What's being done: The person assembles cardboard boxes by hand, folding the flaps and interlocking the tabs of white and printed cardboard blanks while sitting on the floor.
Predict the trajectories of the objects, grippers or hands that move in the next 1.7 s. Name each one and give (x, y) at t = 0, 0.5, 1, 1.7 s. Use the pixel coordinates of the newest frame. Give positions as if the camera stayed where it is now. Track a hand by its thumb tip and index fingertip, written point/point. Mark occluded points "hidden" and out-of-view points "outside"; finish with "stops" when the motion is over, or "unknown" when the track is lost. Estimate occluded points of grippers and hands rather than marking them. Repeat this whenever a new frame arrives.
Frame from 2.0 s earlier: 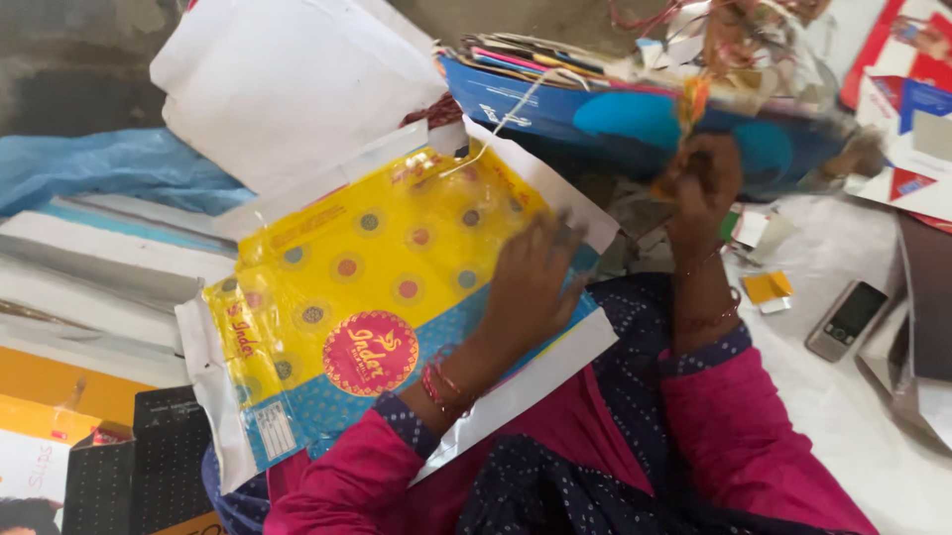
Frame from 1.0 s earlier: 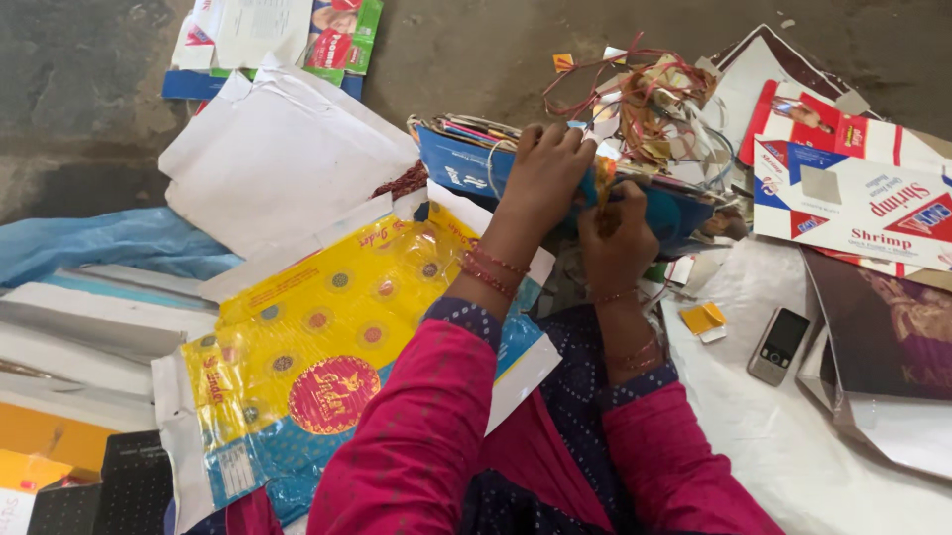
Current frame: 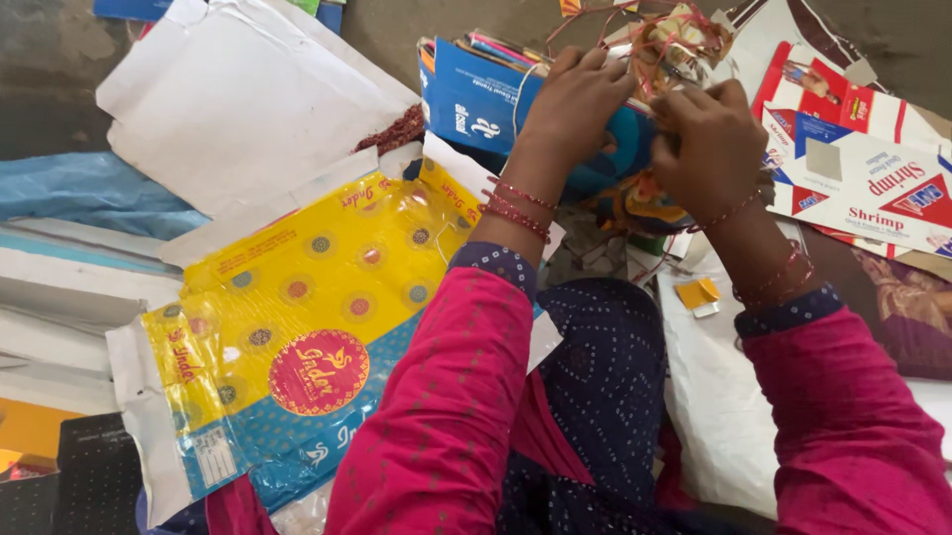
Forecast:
blue bundle of flattened cartons: (573, 126) (565, 116) (605, 148) (611, 165)
orange cloth tie strip: (640, 193) (642, 212) (620, 203) (607, 215)
left hand: (606, 145)/(629, 87) (610, 150)/(634, 104) (629, 85)/(624, 91) (630, 94)/(624, 98)
right hand: (669, 134)/(655, 109) (673, 164)/(681, 148) (676, 144)/(654, 122) (659, 160)/(660, 166)

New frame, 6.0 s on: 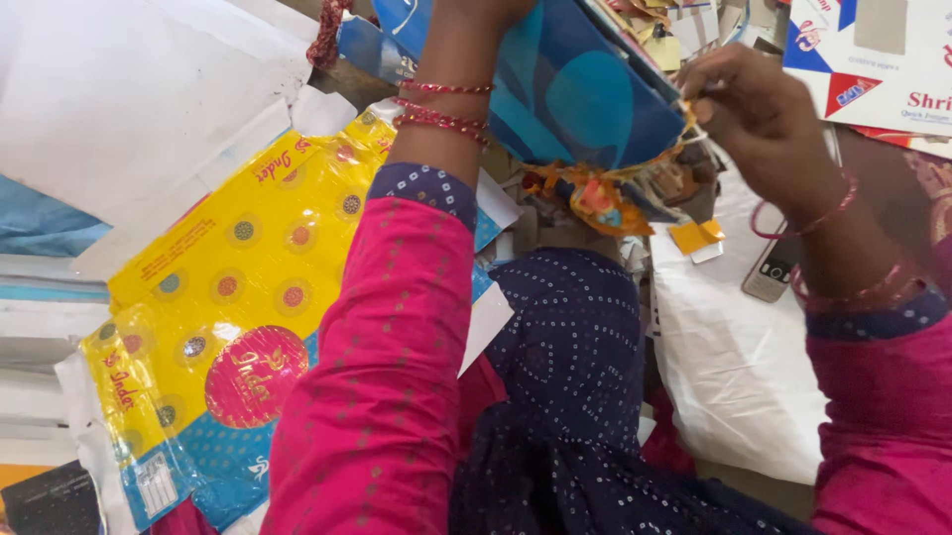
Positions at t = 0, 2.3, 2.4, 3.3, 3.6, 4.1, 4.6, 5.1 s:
blue bundle of flattened cartons: hidden hidden (640, 115) (545, 107) (595, 89) (563, 91) stops
orange cloth tie strip: (602, 193) (642, 276) (628, 275) (628, 275) (628, 275) (628, 275) hidden hidden
white cardboard box tray: hidden (921, 345) (921, 345) (921, 345) (921, 345) outside outside (312, 103)
right hand: (695, 109)/(687, 93) (676, 320)/(668, 308) (664, 297)/(685, 261) (599, 238)/(587, 235) (621, 253)/(616, 246) (881, 365)/(887, 356) outside (405, 419)/(346, 431)

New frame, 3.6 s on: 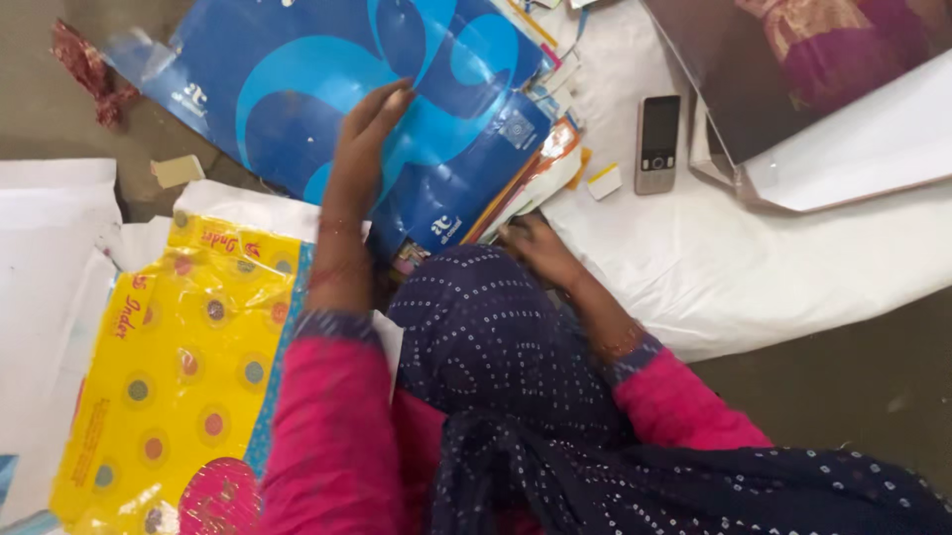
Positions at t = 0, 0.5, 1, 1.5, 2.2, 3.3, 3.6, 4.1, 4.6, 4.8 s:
blue bundle of flattened cartons: (379, 111) (356, 132) stops
white cardboard box tray: (848, 156) (897, 129) (807, 97) (111, 265) (182, 289) (319, 272) (333, 255) (327, 275) (315, 288) (321, 279)
small paper label: hidden hidden hidden hidden (201, 268) (321, 298) (338, 270) (313, 294) (297, 305) (313, 276)
left hand: (394, 103)/(407, 88) (237, 433)/(251, 400) (208, 481)/(215, 446) outside/(157, 466) (240, 437)/(209, 423) (300, 448)/(291, 412) (327, 450)/(311, 408) (232, 460)/(206, 446) (205, 449)/(235, 459) (205, 442)/(244, 453)
right hand: (508, 225)/(506, 221) (765, 205)/(766, 195) (815, 201)/(809, 173) (329, 479)/(277, 518) (292, 454)/(267, 446) (224, 416)/(209, 390) (211, 374)/(221, 369) (229, 408)/(228, 402) (227, 441)/(197, 430) (242, 448)/(214, 446)

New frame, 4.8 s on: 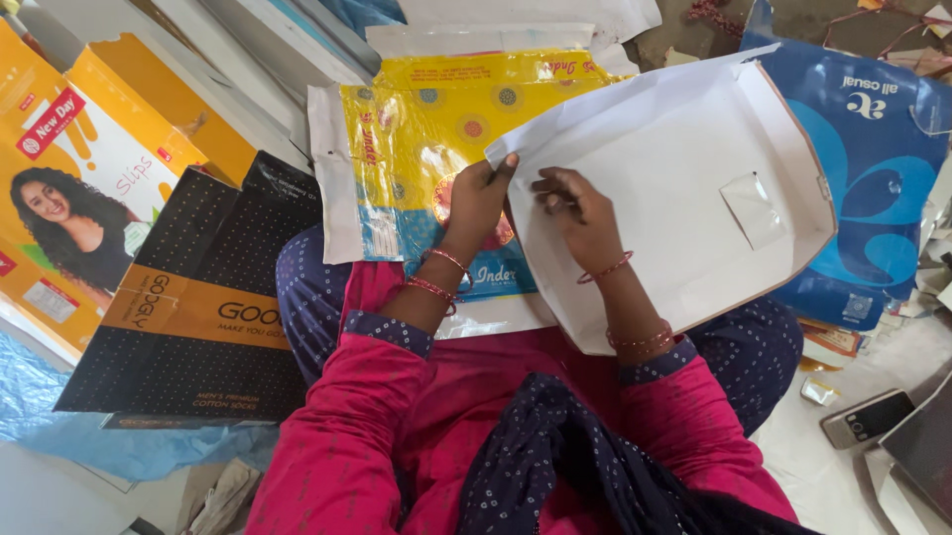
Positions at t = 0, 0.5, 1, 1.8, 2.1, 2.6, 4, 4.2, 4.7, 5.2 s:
white cardboard box tray: (672, 201) (674, 190) (669, 119) (660, 119) (638, 121) (607, 112) (625, 129) (621, 130) (630, 134) (625, 138)
small paper label: (754, 210) (767, 210) (695, 187) (587, 152) (594, 164) hidden hidden hidden hidden hidden
left hand: (516, 159)/(497, 192) (513, 158)/(503, 189) (493, 148)/(488, 138) (532, 199)/(532, 144) (525, 195)/(525, 148) (510, 181)/(496, 135) (519, 180)/(520, 129) (515, 179)/(518, 128) (519, 186)/(524, 129) (517, 188)/(527, 132)
right hand: (553, 199)/(545, 174) (522, 278)/(510, 207) (551, 214)/(532, 189) (557, 190)/(600, 148) (592, 187)/(624, 151) (818, 156)/(843, 123) (644, 200)/(722, 132) (638, 203)/(725, 127) (672, 185)/(739, 141) (676, 194)/(705, 164)

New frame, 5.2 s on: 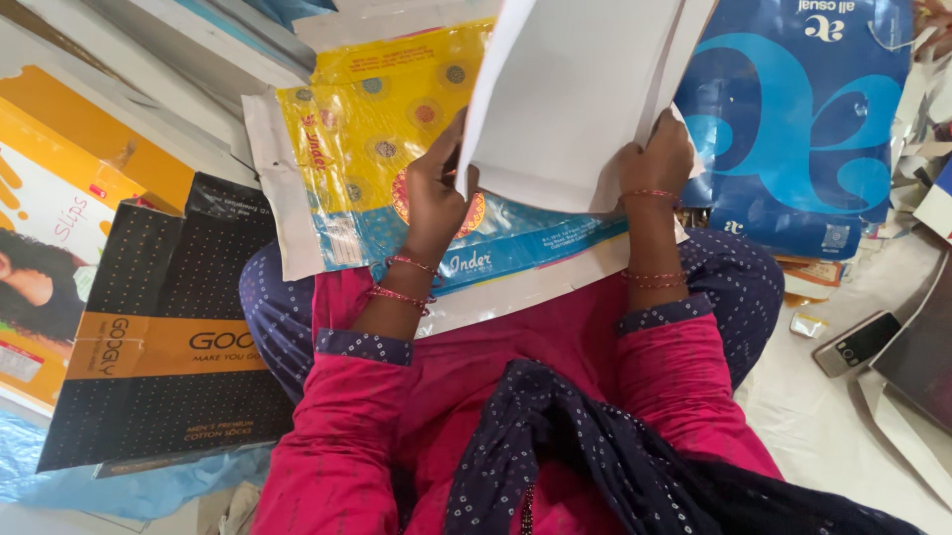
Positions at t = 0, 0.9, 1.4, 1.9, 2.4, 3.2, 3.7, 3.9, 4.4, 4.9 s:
white cardboard box tray: (577, 97) (577, 83) (570, 103) (604, 117) (666, 132) (608, 128) (610, 119) (606, 120) stops
left hand: (471, 169)/(469, 109) (428, 129)/(365, 91) (533, 200)/(563, 176) (547, 224)/(549, 223) (533, 226)/(536, 224) (522, 207)/(539, 190) (547, 223)/(560, 200) (544, 226)/(559, 201) (536, 211)/(550, 197) (545, 225)/(560, 196)
right hand: (642, 146)/(667, 110) (666, 119)/(717, 73) (628, 126)/(726, 69) (602, 166)/(618, 126) (577, 236)/(570, 225) (575, 215)/(568, 211) (588, 207)/(580, 202) (587, 210)/(577, 206) (587, 211)/(576, 209) (593, 203)/(583, 197)

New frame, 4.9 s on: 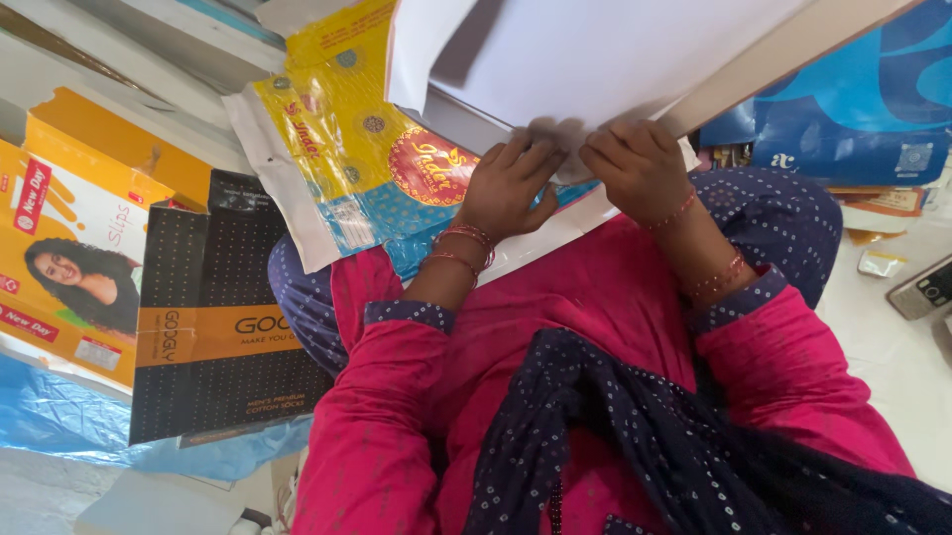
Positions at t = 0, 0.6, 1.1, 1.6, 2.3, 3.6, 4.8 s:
white cardboard box tray: (602, 62) (545, 78) (558, 83) (529, 86) (608, 63) (710, 23) (486, 45)
left hand: (550, 186)/(562, 153) (529, 173)/(538, 172) (542, 179)/(546, 174) (548, 181)/(557, 167) (505, 120)/(493, 137) (439, 119)/(452, 116) (552, 184)/(550, 154)
right hand: (599, 156)/(586, 151) (566, 187)/(559, 180) (575, 170)/(570, 166) (574, 178)/(560, 168) (571, 168)/(560, 169) (577, 143)/(559, 141) (557, 188)/(555, 160)

